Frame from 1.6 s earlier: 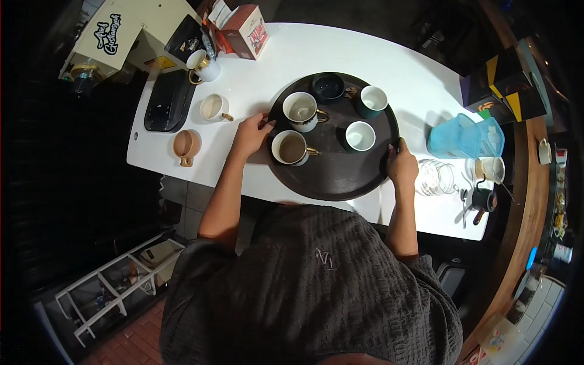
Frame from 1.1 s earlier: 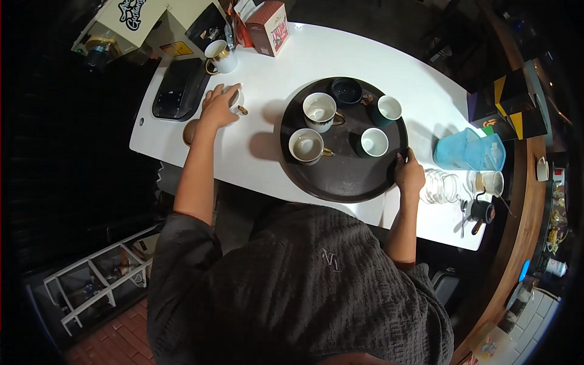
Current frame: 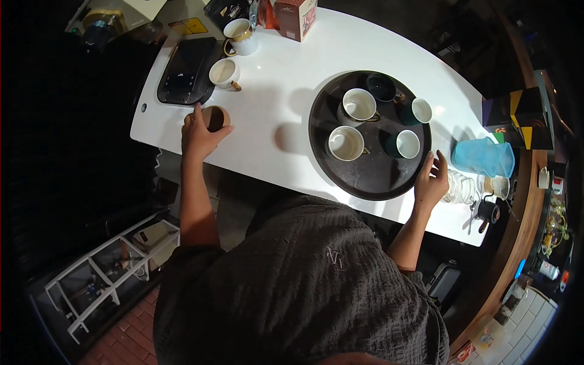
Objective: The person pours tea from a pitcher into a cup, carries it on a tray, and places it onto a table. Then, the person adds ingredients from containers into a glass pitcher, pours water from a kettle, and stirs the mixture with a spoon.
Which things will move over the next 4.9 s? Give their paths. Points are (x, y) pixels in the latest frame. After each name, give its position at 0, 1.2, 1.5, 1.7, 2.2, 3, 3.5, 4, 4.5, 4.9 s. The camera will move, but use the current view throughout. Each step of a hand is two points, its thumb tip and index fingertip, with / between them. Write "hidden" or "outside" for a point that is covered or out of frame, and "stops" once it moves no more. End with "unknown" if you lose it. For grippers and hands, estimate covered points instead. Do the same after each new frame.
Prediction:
small cream cup: (224, 74) (226, 74) (228, 71) (229, 69) (229, 65) stops
brown cup: (215, 120) hidden hidden hidden hidden (215, 98) (220, 87) stops
white mug with gold handle: (347, 144) (347, 144) (347, 144) (347, 144) (347, 144) (347, 144) (347, 144) (346, 143) (233, 145) (183, 144)
white mug with gold handle: (359, 106) (359, 106) (359, 106) (359, 106) (359, 106) (359, 106) (359, 106) (358, 105) (315, 59) (278, 44)
left hand: (228, 127)/(199, 107) (241, 86)/(210, 75) (238, 75)/(216, 75) (237, 73)/(217, 72) (239, 68)/(218, 66) (226, 108)/(203, 86) (234, 99)/(209, 80) (350, 165)/(348, 127) (249, 156)/(223, 128) (193, 150)/(172, 131)
right hand: (431, 153)/(438, 152) (416, 145)/(424, 137) (417, 151)/(425, 143) (418, 150)/(426, 143) (418, 152)/(426, 144) (414, 147)/(422, 141) (367, 123)/(369, 86) (359, 126)/(360, 86) (310, 74)/(319, 40) (269, 54)/(280, 25)

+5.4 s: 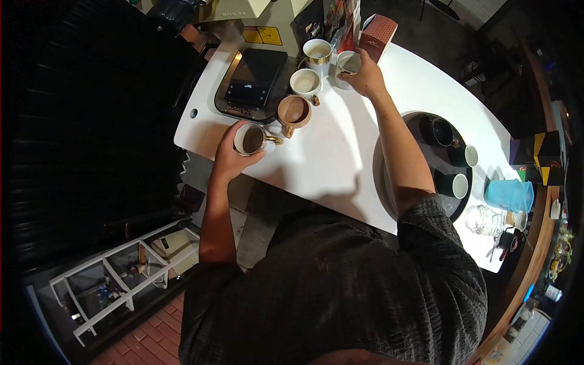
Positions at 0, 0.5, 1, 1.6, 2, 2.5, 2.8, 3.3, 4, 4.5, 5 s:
teal cup with white interior: (465, 156) (465, 156) (465, 156) (474, 159) (500, 175) (471, 117) (376, 91) (335, 83) stops
teal cup with white interior: (455, 185) (455, 185) (455, 185) (455, 185) (454, 186) (394, 165) (320, 165) (294, 161) (302, 152) (304, 144) (302, 140)
left hand: (262, 152)/(249, 123) (262, 146)/(250, 116) (265, 142)/(248, 106) (441, 175)/(443, 154) (455, 199)/(465, 176) (406, 178)/(400, 150) (335, 175)/(318, 151) (308, 169)/(287, 147) (314, 161)/(294, 138) (320, 155)/(298, 134) (317, 149)/(293, 132)
right hand: (342, 76)/(357, 50) (340, 74)/(363, 50) (440, 121)/(457, 110) (469, 166)/(482, 151) (497, 181)/(509, 169) (466, 128)/(478, 105) (374, 104)/(380, 76) (332, 98)/(340, 71) (328, 99)/(336, 69) (426, 117)/(450, 100) (435, 147)/(451, 122)

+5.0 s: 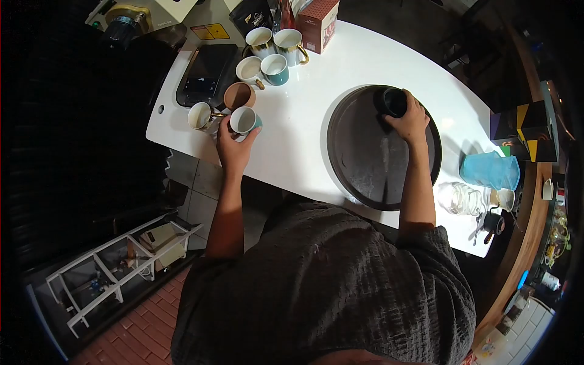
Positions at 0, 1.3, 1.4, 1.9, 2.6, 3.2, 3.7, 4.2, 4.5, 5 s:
round dark serving tray: (384, 148) (384, 148) (384, 148) (384, 148) (386, 148) (281, 197) (212, 334) (231, 341) stops
black cup with wooden handle: (391, 102) (273, 99) stops
left hand: (257, 128)/(234, 115) (198, 156)/(194, 146) (196, 153)/(191, 143) (221, 130)/(233, 140) (333, 139)/(321, 135) (245, 279)/(211, 259) (231, 360)/(222, 356) (255, 356)/(257, 352) stops
right hand: (390, 118)/(406, 90) (271, 118)/(279, 80) (270, 117)/(278, 79) (307, 118)/(323, 85) (430, 156)/(444, 151) (373, 181)/(395, 158) (213, 311)/(202, 296) (207, 331)/(198, 323) (209, 333)/(200, 324) (213, 333)/(205, 324)

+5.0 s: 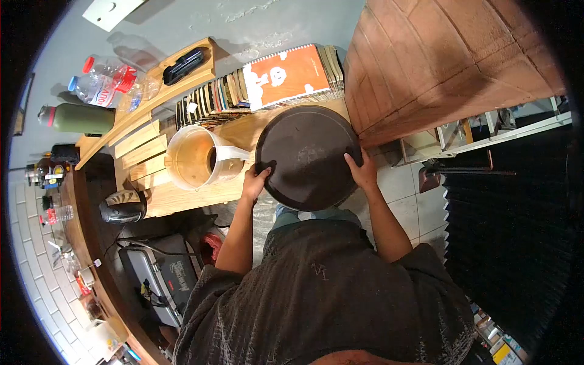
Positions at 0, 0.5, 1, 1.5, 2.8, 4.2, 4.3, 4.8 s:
left hand: (270, 169)/(266, 165) (271, 166)/(265, 160) (275, 170)/(268, 160) (313, 195)/(310, 179) outside outside outside outside
right hand: (346, 156)/(361, 146) (342, 152)/(361, 140) (342, 159)/(361, 145) (376, 223)/(375, 224) outside outside outside outside

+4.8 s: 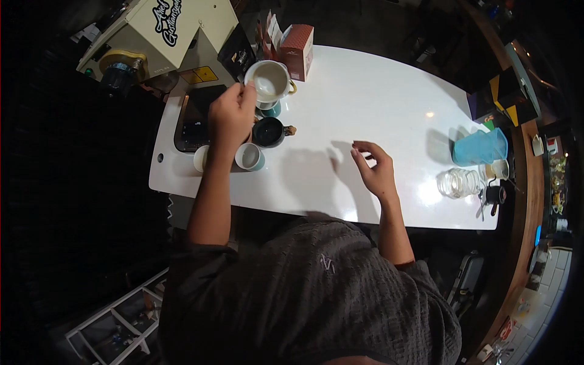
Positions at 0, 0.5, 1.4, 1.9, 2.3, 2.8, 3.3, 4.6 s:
white mug with gold handle: (267, 83) (395, 189) (372, 338) outside outside outside outside outside
left hand: (253, 85)/(247, 98) (381, 185)/(364, 187) (361, 325)/(349, 322) outside outside outside outside outside
right hand: (355, 151)/(356, 144) (369, 199)/(387, 165) (361, 354)/(376, 357) outside outside outside unknown

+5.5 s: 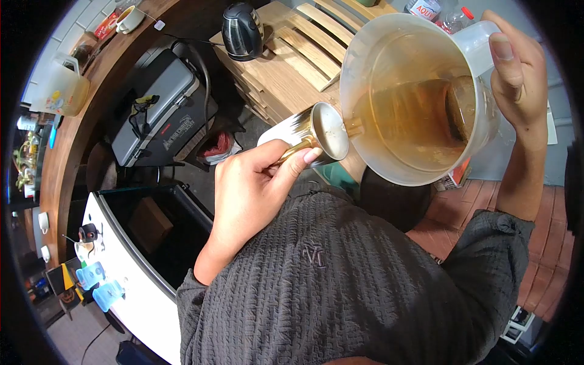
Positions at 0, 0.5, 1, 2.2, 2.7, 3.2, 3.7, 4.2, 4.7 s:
white mug with gold handle: (312, 135) (310, 131) (312, 132) (318, 140) (320, 146) (296, 149) (301, 153) (314, 141) (320, 129)
left hand: (311, 154)/(294, 158) (306, 150)/(292, 152) (310, 149)/(293, 157) (310, 158)/(301, 163) (305, 159)/(306, 165) (292, 161)/(283, 166) (287, 166)/(286, 174) (288, 158)/(291, 171) (299, 145)/(300, 165)
right hand: (492, 34)/(490, 42) (483, 26)/(488, 38) (484, 27)/(478, 23) (496, 43)/(488, 36) (506, 53)/(497, 45) (501, 51)/(493, 42) (511, 64)/(503, 55) (505, 59)/(498, 50) (504, 57)/(496, 48)

